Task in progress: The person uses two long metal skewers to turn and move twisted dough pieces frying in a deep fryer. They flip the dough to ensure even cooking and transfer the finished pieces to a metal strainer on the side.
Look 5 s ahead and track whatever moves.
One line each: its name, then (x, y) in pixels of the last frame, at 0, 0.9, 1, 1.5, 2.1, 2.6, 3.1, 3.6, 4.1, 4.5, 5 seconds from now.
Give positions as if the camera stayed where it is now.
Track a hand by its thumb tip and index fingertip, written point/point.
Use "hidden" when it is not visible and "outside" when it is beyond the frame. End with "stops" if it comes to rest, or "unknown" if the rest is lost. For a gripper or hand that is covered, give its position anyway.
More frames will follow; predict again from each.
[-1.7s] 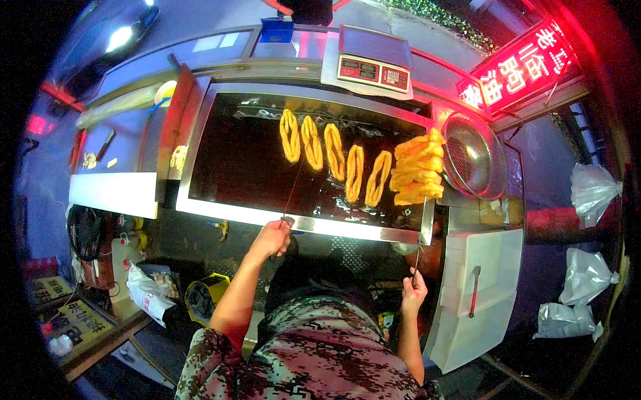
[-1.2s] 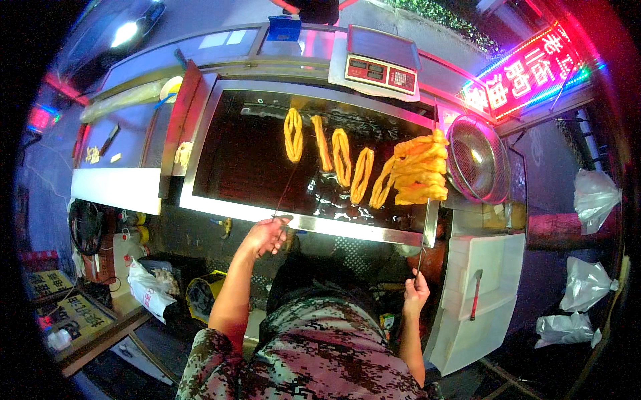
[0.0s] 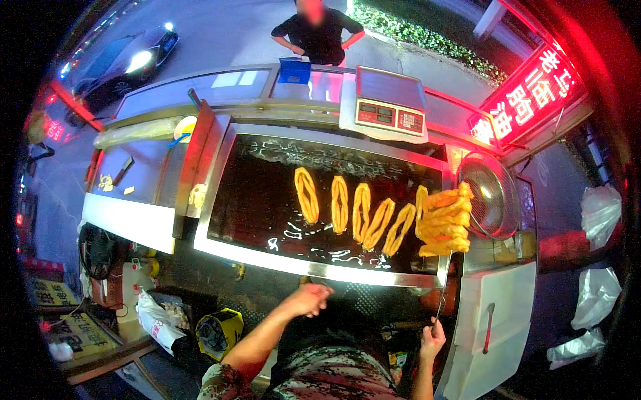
thin metal skewer: (325, 250) (385, 251) (384, 254) (372, 261) (348, 262) (334, 261) (326, 258) (306, 256) (306, 255) (290, 251) (291, 251)
long metal skewer with dark handle: (449, 264) (456, 259) (456, 260) (459, 260) (452, 261) (449, 258) (448, 254) (453, 254) (467, 251) (468, 249) (460, 247)
bunch of fried dough sticks: (445, 221) (449, 219) (451, 220) (456, 218) (449, 219) (445, 214) (443, 213) (450, 212) (462, 211) (462, 209) (455, 206)
golden dough loop: (340, 204) (340, 204) (340, 204) (340, 204) (340, 204) (340, 204) (340, 204) (340, 204) (340, 204) (314, 195) (321, 192)
golden dough loop: (362, 212) (362, 212) (362, 212) (362, 212) (362, 212) (362, 212) (362, 212) (341, 206) (345, 205) (349, 186) (349, 186)
golden dough loop: (379, 224) (379, 224) (379, 224) (379, 224) (379, 224) (362, 221) stops
golden dough loop: (400, 230) (400, 230) (400, 230) (400, 230) (400, 230) (383, 220) (389, 215) stops
golden dough loop: (422, 208) (420, 212) (418, 214) (407, 214) (415, 229) stops
left hand: (326, 291)/(331, 293) (378, 282)/(375, 288) (373, 284)/(370, 290) (358, 289)/(352, 288) (335, 293)/(331, 292) (320, 297)/(321, 297) (301, 299)/(303, 300) (291, 297)/(289, 295) (286, 291)/(295, 295) (282, 289)/(280, 288) (286, 283)/(288, 284)
right hand: (426, 328)/(432, 319) (434, 325)/(439, 315) (434, 325)/(439, 315) (434, 325)/(440, 316) (429, 325)/(435, 316) (427, 322)/(433, 312) (427, 321)/(433, 311) (429, 321)/(433, 311) (438, 321)/(441, 311) (438, 320)/(441, 311) (433, 317)/(436, 308)

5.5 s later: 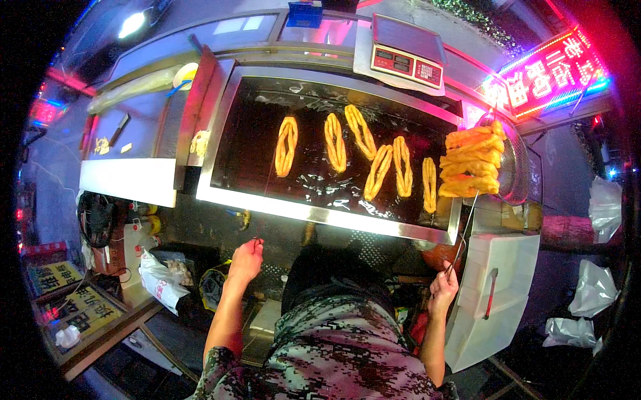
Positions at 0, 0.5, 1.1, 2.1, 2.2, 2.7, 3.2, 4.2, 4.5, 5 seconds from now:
thin metal skewer: (266, 205) (268, 203) (289, 171) (372, 211) (374, 212) (409, 213) (489, 223) (476, 229) (392, 209) (373, 206)
long metal skewer with dark handle: (474, 204) (471, 204) (525, 200) (519, 214) (518, 217) (515, 215) (514, 216) (483, 256) (444, 262) (430, 252)
bunch of fried dough sticks: (472, 161) (469, 162) (515, 144) (517, 180) (516, 182) (512, 182) (513, 182) (520, 191) stops
golden dough loop: (286, 146) (294, 143) (286, 116) stops
left hand: (262, 244)/(262, 243) (245, 236)/(257, 239) (272, 233)/(277, 233) (351, 252)/(354, 251) (354, 252)/(357, 251) (386, 250)/(387, 248) (462, 246)/(454, 250) (450, 249)/(443, 254) (371, 241)/(373, 243) (355, 240)/(353, 241)
right hand: (442, 271)/(444, 262) (440, 270)/(442, 260) (492, 263)/(492, 252) (496, 239)/(496, 235) (494, 241)/(493, 237) (492, 235)/(492, 233) (490, 235)/(490, 232) (430, 319)/(437, 314) (413, 333)/(421, 327) (423, 313)/(431, 305)

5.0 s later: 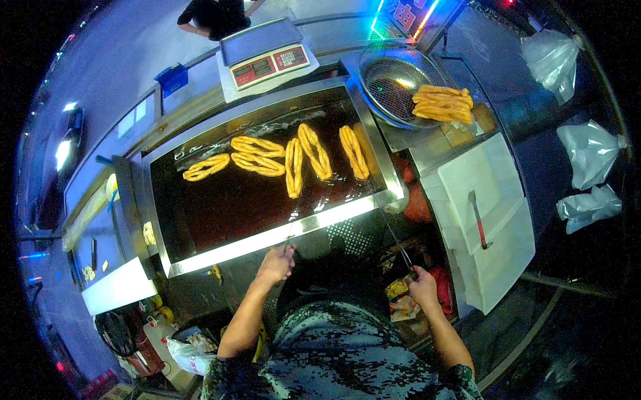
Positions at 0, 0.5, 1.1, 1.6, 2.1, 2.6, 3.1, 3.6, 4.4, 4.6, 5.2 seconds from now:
thin metal skewer: (294, 210) (333, 193) (288, 215) (267, 228) (243, 214) (232, 203) (228, 218) (185, 234) (191, 247) (185, 242) (181, 243)
long metal skewer with dark handle: (384, 217) (390, 211) (367, 205) (340, 210) (331, 215) (319, 203) (302, 204) (293, 216) (274, 225) (266, 217) (252, 224)
golden dough loop: (206, 167) (206, 167) (206, 167) (206, 167) (206, 167) (206, 167) (206, 167) (206, 167) (220, 190) (220, 183) (223, 171)
golden dough loop: (257, 164) (257, 164) (257, 164) (257, 164) (257, 164) (257, 164) (239, 169) (259, 178) stops
golden dough loop: (293, 168) (293, 168) (293, 168) (278, 176) (262, 176) stops
golden dough loop: (354, 152) (353, 150) (341, 162) stops
left hand: (293, 249)/(295, 249) (325, 229)/(331, 235) (286, 248)/(294, 249) (267, 270)/(266, 269) (250, 251)/(258, 256) (239, 240)/(249, 238) (242, 255)/(250, 253) (198, 266)/(201, 266) (191, 282)/(200, 284) (181, 278)/(193, 278) (189, 275)/(197, 272)
right hand: (408, 279)/(414, 266) (410, 273)/(416, 263) (395, 262)/(400, 251) (380, 262)/(384, 249) (372, 265)/(375, 252) (358, 249)/(362, 237) (352, 251)/(356, 237) (339, 256)/(342, 242) (316, 262)/(319, 249) (316, 260)/(319, 247) (296, 251)/(298, 240)

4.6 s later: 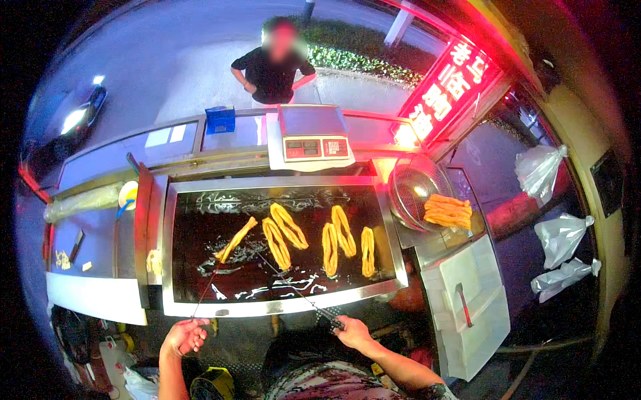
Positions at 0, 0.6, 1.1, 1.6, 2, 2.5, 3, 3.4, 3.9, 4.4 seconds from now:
thin metal skewer: (207, 286) (197, 285) (223, 284) (313, 284) (306, 282) (338, 283) (341, 267) (320, 266) (313, 265) (297, 283)
long metal skewer with dark handle: (292, 285) (277, 288) (346, 284) (412, 294) (392, 288) (389, 284) (383, 279) (376, 276) stops
golden dough loop: (330, 249) (330, 249) (330, 249) (330, 249) (336, 244) (318, 241) (318, 241) (318, 241) (318, 241) (313, 244)
golden dough loop: (368, 251) (368, 251) (368, 251) (368, 251) (368, 251) (365, 239) (367, 231) (361, 227) (359, 220) (364, 233)
left hand: (195, 320)/(206, 323) (199, 319)/(207, 318) (232, 320)/(236, 321) (301, 323)/(304, 326) (303, 321)/(304, 322) (330, 319)/(327, 320) (331, 301)/(336, 306) (316, 298)/(313, 304) (313, 294)/(317, 295) (297, 319)/(294, 321)
right hand: (335, 330)/(337, 319) (317, 320)/(317, 311) (379, 329)/(381, 319) (437, 337)/(442, 327) (420, 334)/(423, 326) (412, 337)/(416, 328) (407, 330)/(410, 323) (400, 327)/(404, 320) stops

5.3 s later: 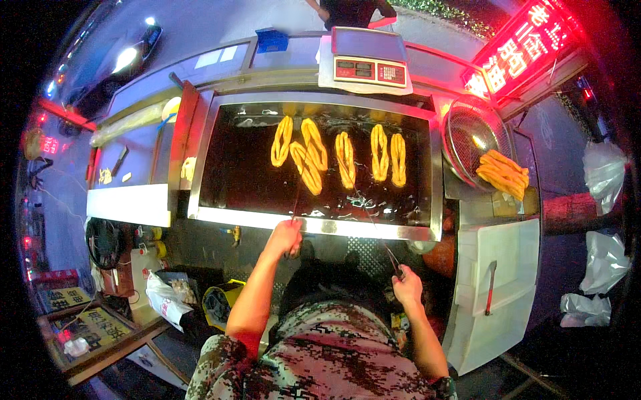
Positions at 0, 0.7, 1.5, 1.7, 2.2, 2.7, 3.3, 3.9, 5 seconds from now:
thin metal skewer: (298, 190) (283, 213) (258, 187) (256, 190) (246, 186) (347, 193) (348, 200) (359, 194) (329, 189)
long metal skewer with dark handle: (375, 220) (361, 216) (345, 218) (365, 222) (421, 227) (407, 228) (410, 221) (401, 223) (390, 215)
golden dough loop: (281, 141) (281, 141) (272, 141) (273, 138) (270, 158) stops
golden dough loop: (314, 144) (316, 158) (329, 156) stops
golden dough loop: (380, 152) (380, 152) (380, 152) (380, 152) (380, 152) (380, 152) (380, 152) (380, 152) (353, 147)
golden dough loop: (398, 160) (398, 160) (398, 160) (398, 160) (398, 160) (400, 172) (393, 167) (388, 154) (376, 151)
left hand: (300, 221)/(301, 231) (280, 253)/(281, 258) (258, 220)/(256, 221) (251, 221)/(260, 221) (248, 227)/(253, 229) (338, 226)/(340, 231) (329, 239)/(331, 243) (345, 228)/(342, 235) (322, 224)/(321, 229)
right hand: (394, 278)/(402, 267) (386, 273)/(394, 261) (377, 272)/(384, 260) (385, 277)/(394, 266) (423, 291)/(433, 283) (408, 286)/(416, 282) (412, 292)/(419, 286) (410, 291)/(413, 287) (399, 275)/(407, 269)

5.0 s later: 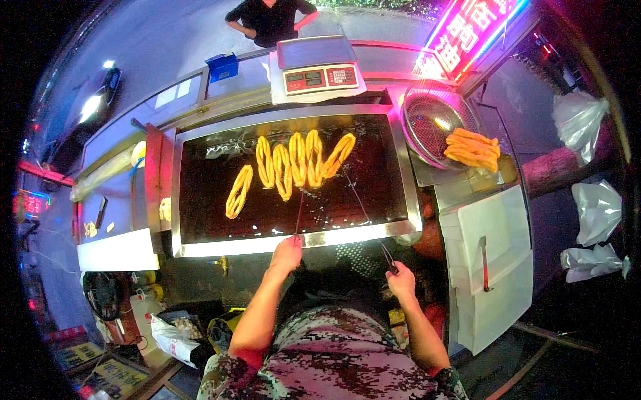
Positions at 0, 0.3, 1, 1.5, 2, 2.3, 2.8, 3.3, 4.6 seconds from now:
thin metal skewer: (301, 203) (302, 201) (290, 204) (269, 211) (261, 210) (247, 220) (244, 213) (233, 216) (208, 254)
long metal skewer with dark handle: (367, 215) (370, 213) (370, 215) (346, 213) (337, 214) (330, 220) (316, 223) (318, 223) (384, 200)
golden dough loop: (238, 192) (238, 192) (238, 192) (238, 192) (238, 192) (238, 192) (238, 192) (238, 192) (193, 212)
golden dough loop: (264, 162) (264, 162) (264, 162) (264, 162) (264, 162) (264, 162) (264, 162) (229, 170) (247, 179)
golden dough loop: (282, 172) (282, 172) (282, 172) (282, 172) (282, 172) (254, 173) (242, 172) (235, 170) (235, 170)
golden dough loop: (297, 159) (297, 159) (297, 159) (297, 159) (264, 165) (274, 175) stops
golden dough loop: (314, 158) (314, 161) (298, 160) (290, 176) stops
left hand: (300, 239)/(301, 243) (298, 237)/(306, 240) (288, 239)/(296, 241) (272, 246)/(274, 250) (265, 249)/(272, 249) (249, 264)/(252, 263) (239, 256)/(249, 256) (242, 249)/(249, 256) (207, 290)/(218, 288)
right hand: (388, 272)/(394, 264) (393, 276)/(399, 265) (393, 275)/(400, 263) (376, 266)/(382, 254) (369, 267)/(373, 254) (361, 263)/(365, 251) (360, 271)/(363, 257) (353, 265)/(358, 251) (409, 257)/(413, 247)

